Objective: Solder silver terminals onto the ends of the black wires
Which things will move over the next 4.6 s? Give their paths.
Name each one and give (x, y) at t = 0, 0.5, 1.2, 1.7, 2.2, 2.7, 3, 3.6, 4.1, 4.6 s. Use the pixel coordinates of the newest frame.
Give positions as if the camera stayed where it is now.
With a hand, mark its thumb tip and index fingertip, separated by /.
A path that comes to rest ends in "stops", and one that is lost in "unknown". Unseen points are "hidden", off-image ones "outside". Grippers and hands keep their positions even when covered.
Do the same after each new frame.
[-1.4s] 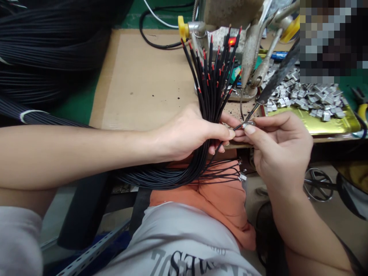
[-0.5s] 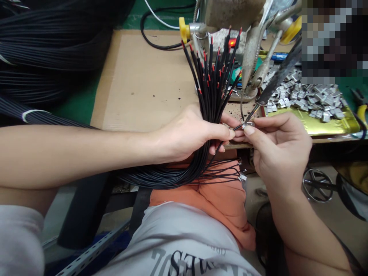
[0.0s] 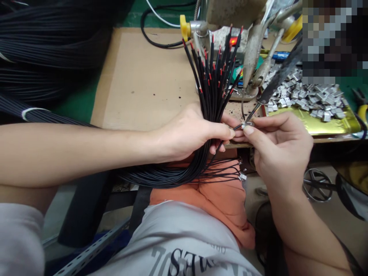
bundle of black wires: (207, 142) (206, 141) (210, 150) stops
left hand: (231, 136)/(238, 129) (233, 138)/(240, 130) (272, 126)/(241, 152) (262, 126)/(240, 159) (260, 138)/(233, 156) (245, 159)/(237, 160) (249, 157)/(235, 159) (243, 162)/(235, 153) (239, 158)/(236, 152) (243, 160)/(235, 153)
right hand: (242, 127)/(256, 124) (242, 126)/(255, 125) (270, 173)/(264, 162) (223, 153)/(221, 158) (241, 145)/(247, 161) (245, 141)/(251, 139) (250, 142)/(258, 139) (244, 153)/(259, 154) (287, 100)/(280, 82) (258, 82)/(257, 82)

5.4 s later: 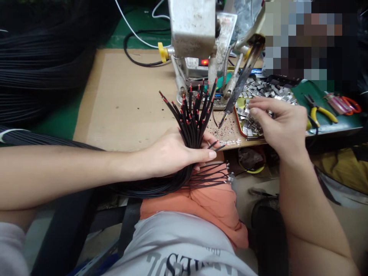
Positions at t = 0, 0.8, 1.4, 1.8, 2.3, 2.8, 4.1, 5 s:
bundle of black wires: (190, 155) (188, 142) (189, 142) (190, 142) (189, 144) (190, 144) (192, 147) (193, 152)
silver terminal: (250, 110) (225, 128) (224, 128) (224, 127) (223, 128) (221, 130) hidden hidden
left hand: (219, 159)/(215, 148) (212, 132)/(214, 128) (209, 132)/(213, 128) (211, 132)/(213, 128) (210, 135)/(213, 130) (209, 137)/(213, 130) (226, 148)/(217, 148) (218, 152)/(215, 154)
right hand: (252, 109)/(247, 108) (219, 128)/(228, 123) (219, 127)/(226, 121) (220, 127)/(226, 121) (219, 129)/(225, 123) (218, 131)/(224, 127) (228, 146)/(236, 144) (220, 153)/(227, 154)

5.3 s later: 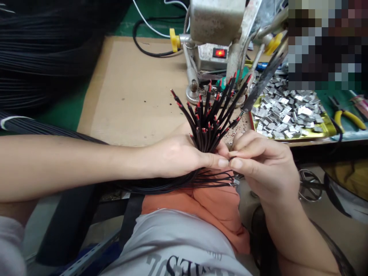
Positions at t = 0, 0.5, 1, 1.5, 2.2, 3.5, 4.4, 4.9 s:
bundle of black wires: (202, 155) (201, 151) (197, 144) (198, 142) (199, 142) (199, 144) (201, 150) (205, 160)
silver terminal: hidden (267, 118) (252, 129) (237, 128) (238, 127) (235, 132) (235, 140) hidden
left hand: (232, 167)/(225, 163) (225, 151)/(231, 146) (222, 137)/(228, 131) (221, 134)/(227, 129) (224, 132)/(227, 127) (227, 138)/(228, 131) (231, 148)/(230, 147) (230, 169)/(232, 163)
right hand: (222, 167)/(233, 162) (266, 122)/(266, 116) (251, 122)/(254, 124) (232, 129)/(240, 120) (234, 127)/(242, 123) (230, 131)/(241, 130) (234, 140)/(241, 139) (221, 155)/(225, 160)

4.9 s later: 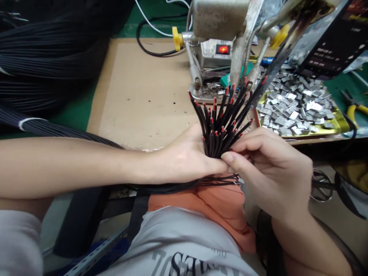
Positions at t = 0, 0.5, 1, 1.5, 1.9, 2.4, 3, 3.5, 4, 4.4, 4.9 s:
bundle of black wires: (209, 158) (205, 154) (205, 153) (204, 151) (202, 143) (202, 141) stops
silver terminal: hidden hidden (271, 117) (259, 122) (247, 127) (241, 126) (243, 124) (243, 125) (240, 127) stops
left hand: (235, 166)/(237, 161) (232, 155)/(232, 156) (232, 150)/(231, 151) (232, 150)/(235, 145) (223, 139)/(231, 131) (226, 133)/(232, 128) (227, 131)/(231, 125) (228, 131)/(232, 126) stops
right hand: (225, 153)/(229, 158) (233, 153)/(238, 156) (269, 119)/(274, 112) (302, 102)/(291, 108) (242, 127)/(250, 123) (237, 127)/(243, 120) (239, 125)/(248, 121) (240, 124)/(248, 120) (236, 128)/(245, 126) stops

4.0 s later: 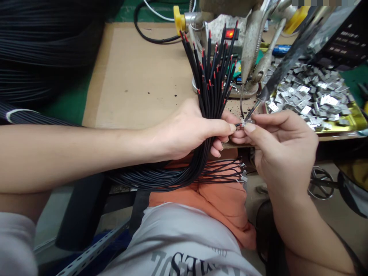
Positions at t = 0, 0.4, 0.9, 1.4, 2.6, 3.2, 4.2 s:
bundle of black wires: (206, 136) (207, 137) (207, 137) (206, 138) (211, 150) stops
left hand: (232, 130)/(238, 123) (235, 130)/(238, 123) (235, 129)/(239, 123) (234, 133)/(238, 126) (250, 154)/(242, 147) (246, 151)/(243, 148) (241, 154)/(243, 139)
right hand: (243, 123)/(254, 121) (243, 125)/(255, 123) (244, 124)/(256, 123) (242, 126)/(254, 125) (246, 140)/(251, 146) (251, 144)/(267, 146) (291, 110)/(292, 102)

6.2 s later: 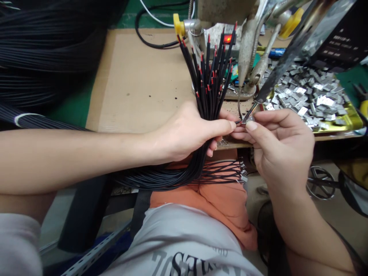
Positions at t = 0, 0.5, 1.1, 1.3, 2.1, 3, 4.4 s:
bundle of black wires: (205, 138) (205, 139) (205, 140) (205, 140) (205, 142) (205, 140) (217, 155)
silver terminal: (250, 121) (248, 123) (246, 124) (246, 124) (245, 128) (246, 125) hidden
left hand: (235, 127)/(237, 123) (234, 130)/(237, 125) (236, 132)/(237, 128) (238, 131)/(237, 130) (234, 136)/(238, 132) (241, 130)/(238, 130) (243, 163)/(239, 165)
right hand: (243, 122)/(255, 118) (242, 124)/(254, 121) (240, 126)/(255, 124) (241, 125)/(256, 123) (241, 129)/(255, 127) (242, 126)/(255, 124) (236, 144)/(237, 150)

